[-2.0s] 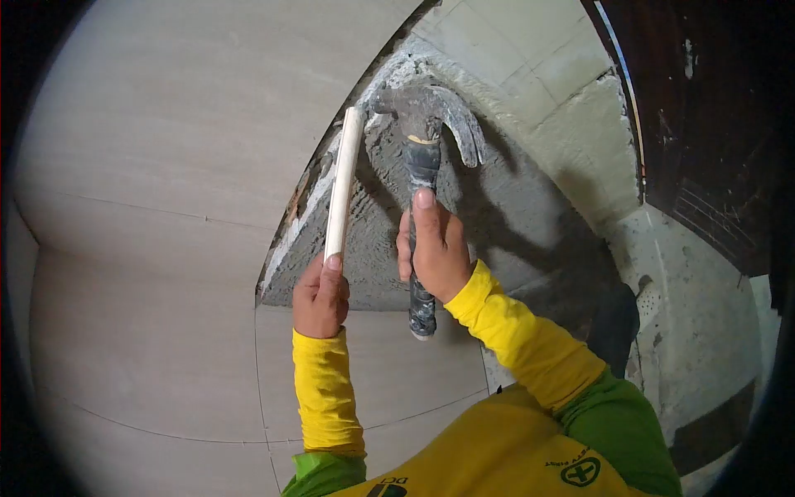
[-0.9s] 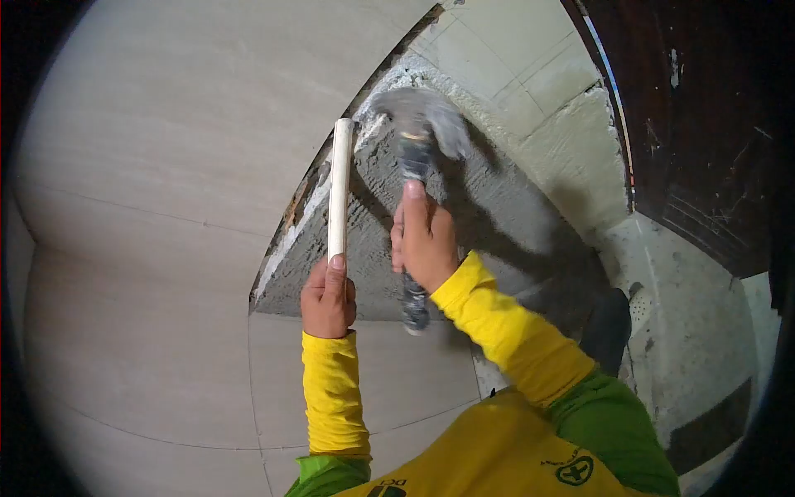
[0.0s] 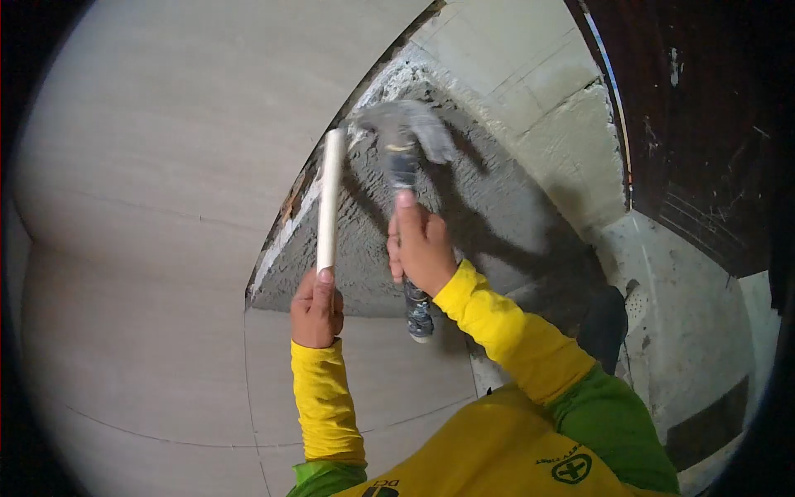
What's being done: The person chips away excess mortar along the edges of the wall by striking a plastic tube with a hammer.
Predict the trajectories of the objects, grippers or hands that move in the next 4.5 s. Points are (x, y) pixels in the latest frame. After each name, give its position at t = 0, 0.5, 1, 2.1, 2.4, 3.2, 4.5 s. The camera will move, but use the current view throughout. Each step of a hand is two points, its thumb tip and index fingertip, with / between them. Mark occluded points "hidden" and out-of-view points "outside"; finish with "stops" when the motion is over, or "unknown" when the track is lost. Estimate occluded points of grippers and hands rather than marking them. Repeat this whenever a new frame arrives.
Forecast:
white plastic tube: (329, 205) (350, 177) (345, 180) (318, 226) (318, 218) (313, 211) (310, 221)
claw hammer with black taped handle: (406, 209) (411, 198) (417, 194) (411, 263) (388, 262) (368, 229) (360, 231)
left hand: (325, 269)/(337, 274) (344, 240)/(360, 251) (341, 245)/(359, 244) (316, 282)/(326, 279) (312, 272)/(324, 275) (309, 265)/(324, 268) (309, 275)/(319, 273)
right hand: (403, 193)/(393, 236) (404, 178)/(394, 218) (412, 175)/(397, 217) (414, 258)/(392, 282) (387, 255)/(375, 280) (362, 204)/(361, 244) (356, 214)/(348, 249)

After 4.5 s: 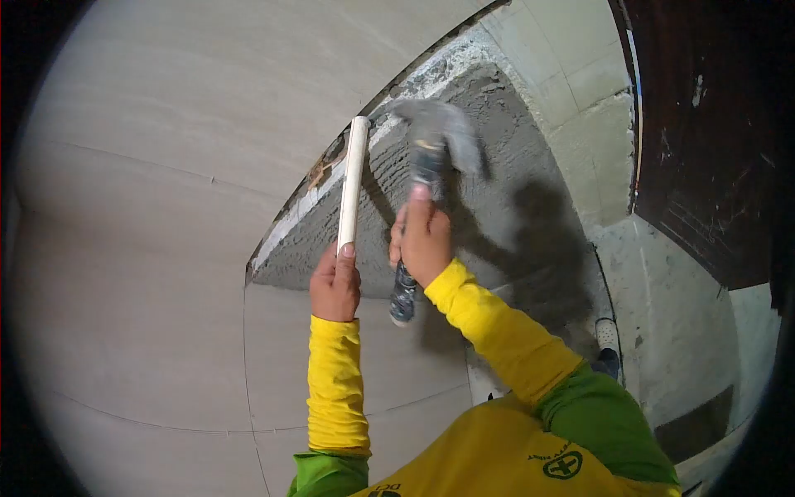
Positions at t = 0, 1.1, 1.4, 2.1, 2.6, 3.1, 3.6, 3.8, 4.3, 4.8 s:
white plastic tube: (352, 189) (352, 196) (337, 202) (337, 202) (338, 204) (338, 249) (325, 246) (359, 249) (352, 215) (384, 178)
claw hammer with black taped handle: (417, 204) (425, 226) (402, 224) (405, 220) (408, 226) (410, 251) (428, 276) (475, 294) (557, 311) (549, 313)
left hand: (347, 247)/(356, 247) (345, 254)/(356, 262) (330, 255)/(339, 258) (336, 255)/(348, 256) (339, 255)/(349, 261) (339, 299)/(357, 295) (331, 287)/(359, 275) (358, 288)/(379, 276) (360, 266)/(361, 254) (386, 231)/(401, 224)
right hand: (419, 185)/(398, 221) (425, 203)/(413, 246) (411, 204)/(388, 236) (408, 199)/(392, 229) (398, 195)/(396, 235) (410, 225)/(407, 267) (433, 254)/(428, 291) (482, 280)/(475, 309) (584, 295)/(544, 315) (575, 299)/(536, 318)

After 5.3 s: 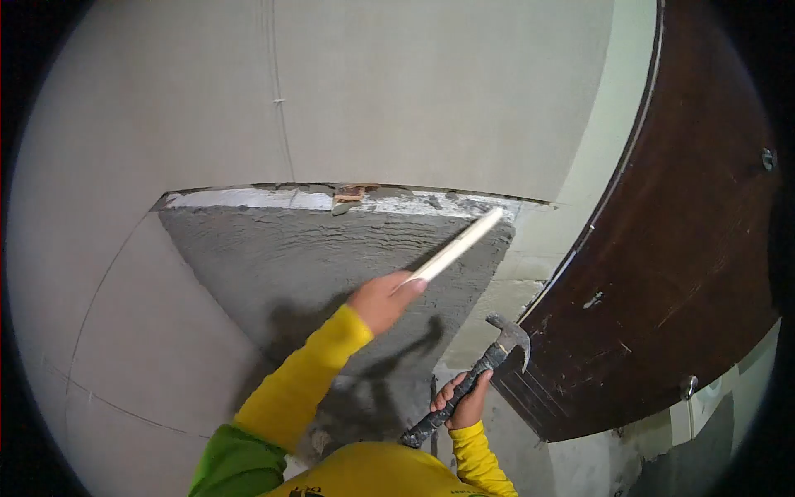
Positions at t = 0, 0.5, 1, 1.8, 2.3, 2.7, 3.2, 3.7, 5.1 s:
white plastic tube: (445, 256) (351, 255) (316, 251) (287, 261) (394, 244) (391, 235) (387, 233) (387, 231) (398, 232)
claw hammer with black taped handle: (472, 378) (468, 370) (454, 342) (422, 270) (447, 299) (449, 278) (425, 273) (446, 274) (449, 290)
left hand: (414, 284)/(414, 281) (322, 299)/(320, 295) (292, 278)/(316, 299) (267, 282)/(279, 308) (371, 272)/(356, 287) (365, 266)/(351, 283) (364, 262)/(350, 282) (362, 263)/(350, 282) (374, 263)/(363, 280)
right hand: (494, 372)/(459, 382) (489, 362)/(454, 374) (469, 335)/(439, 352) (423, 266)/(414, 296) (461, 292)/(430, 308) (467, 273)/(429, 280) (443, 258)/(410, 273) (456, 265)/(422, 279) (463, 275)/(431, 299)

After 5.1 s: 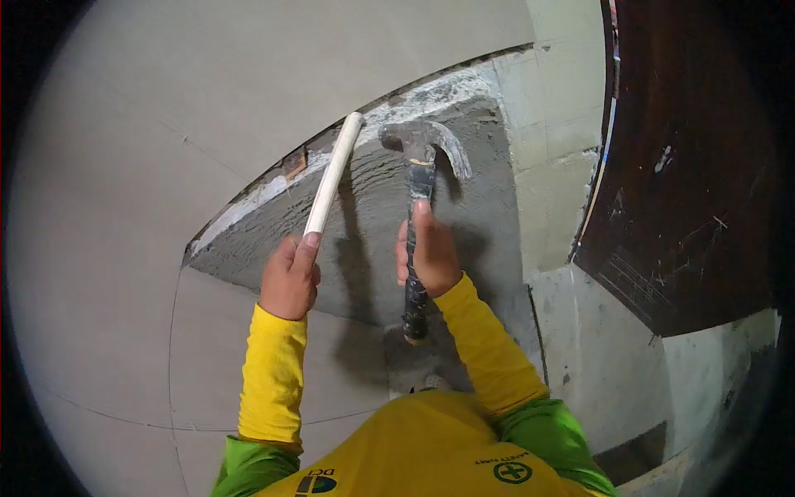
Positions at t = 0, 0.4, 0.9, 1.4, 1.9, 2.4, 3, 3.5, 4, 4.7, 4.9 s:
white plastic tube: (328, 185) (323, 187) (324, 188) (323, 191) (322, 191) (322, 190) (332, 213) (297, 222) (314, 192) (303, 195) (306, 195)
claw hammer with black taped handle: (419, 224) (387, 208) (396, 213) (385, 222) (394, 213) (394, 222) (403, 222) (404, 223) (397, 223) (377, 222) (380, 222)
left hand: (310, 235)/(316, 254) (306, 238)/(313, 251) (309, 236)/(312, 258) (309, 236)/(313, 255) (309, 236)/(313, 255) (308, 238)/(312, 250) (320, 276)/(332, 284) (287, 272)/(296, 280) (292, 241)/(301, 251) stops
right hand: (426, 199)/(404, 242) (402, 176)/(377, 216) (406, 177)/(383, 220) (390, 181)/(370, 225) (408, 183)/(378, 219) (403, 178)/(380, 221) (410, 186)/(389, 227) (413, 188)/(390, 227) (407, 203)/(381, 235) (392, 213)/(364, 237) (386, 208)/(360, 237)

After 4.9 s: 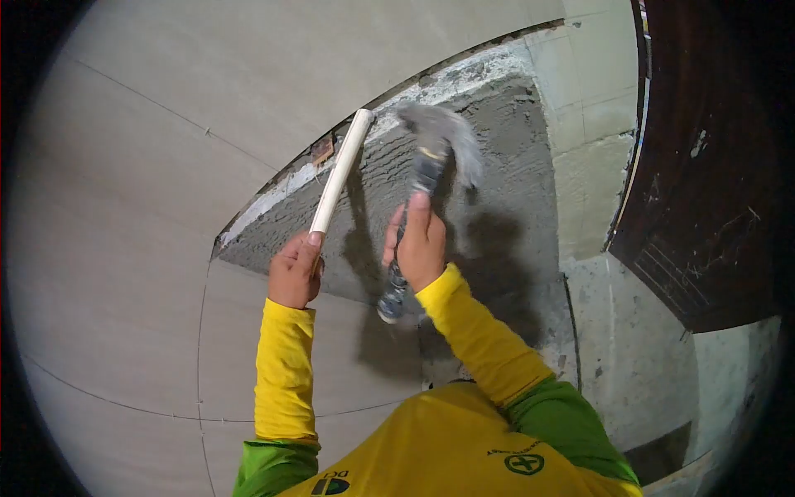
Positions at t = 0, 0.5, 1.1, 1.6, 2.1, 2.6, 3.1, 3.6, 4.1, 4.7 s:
white plastic tube: (335, 181) (335, 182) (334, 186) (333, 189) (332, 190) (339, 212) (336, 216) (300, 268) (297, 230) (295, 225)
claw hammer with black taped handle: (415, 207) (405, 211) (406, 210) (396, 216) (434, 237) (534, 306) (553, 324) (520, 316) (455, 311) (350, 242)
left hand: (316, 233)/(326, 239) (317, 234)/(329, 245) (320, 238)/(331, 245) (321, 241)/(330, 251) (312, 240)/(328, 252) (355, 245)/(382, 249) (339, 251)/(362, 253) (318, 321)/(333, 317) (294, 258)/(313, 268) (280, 255)/(298, 255)
right hand: (421, 192)/(395, 223) (403, 187)/(392, 225) (408, 177)/(392, 222) (395, 182)/(382, 224) (441, 215)/(416, 255) (561, 285)/(522, 310) (588, 309)/(540, 332) (550, 300)/(508, 325) (479, 297)/(444, 319) (350, 228)/(338, 246)

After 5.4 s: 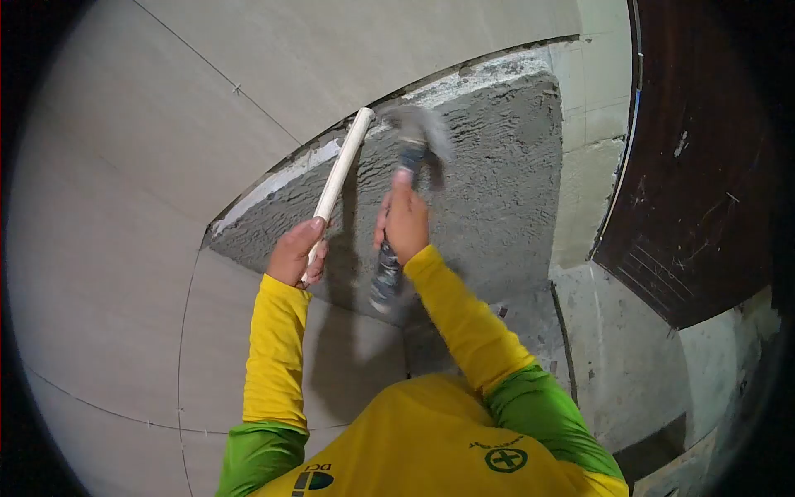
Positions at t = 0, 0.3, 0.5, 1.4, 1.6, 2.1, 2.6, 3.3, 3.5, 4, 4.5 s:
white plastic tube: (332, 189) (334, 186) (335, 187) (357, 186) (355, 182) (343, 183) (339, 188) (328, 199) (332, 186) (325, 188) (334, 185)
claw hammer with black taped handle: (400, 200) (400, 195) (414, 191) (414, 203) (423, 201) (418, 198) (413, 200) (388, 209) (393, 210) (389, 207) (403, 201)
left hand: (317, 219)/(332, 226) (320, 218)/(333, 227) (323, 218)/(335, 227) (344, 218)/(354, 229) (342, 208)/(351, 218) (328, 209)/(337, 214) (321, 215)/(329, 222) (310, 222)/(318, 228) (312, 219)/(319, 225) (306, 219)/(314, 223) (318, 217)/(324, 227)
right hand: (402, 174)/(384, 205) (411, 167)/(390, 201) (415, 166)/(394, 201) (427, 182)/(398, 215) (432, 180)/(407, 211) (422, 175)/(393, 204) (425, 177)/(395, 206) (391, 179)/(373, 217) (403, 188)/(375, 219) (393, 189)/(371, 218) (412, 179)/(388, 214)

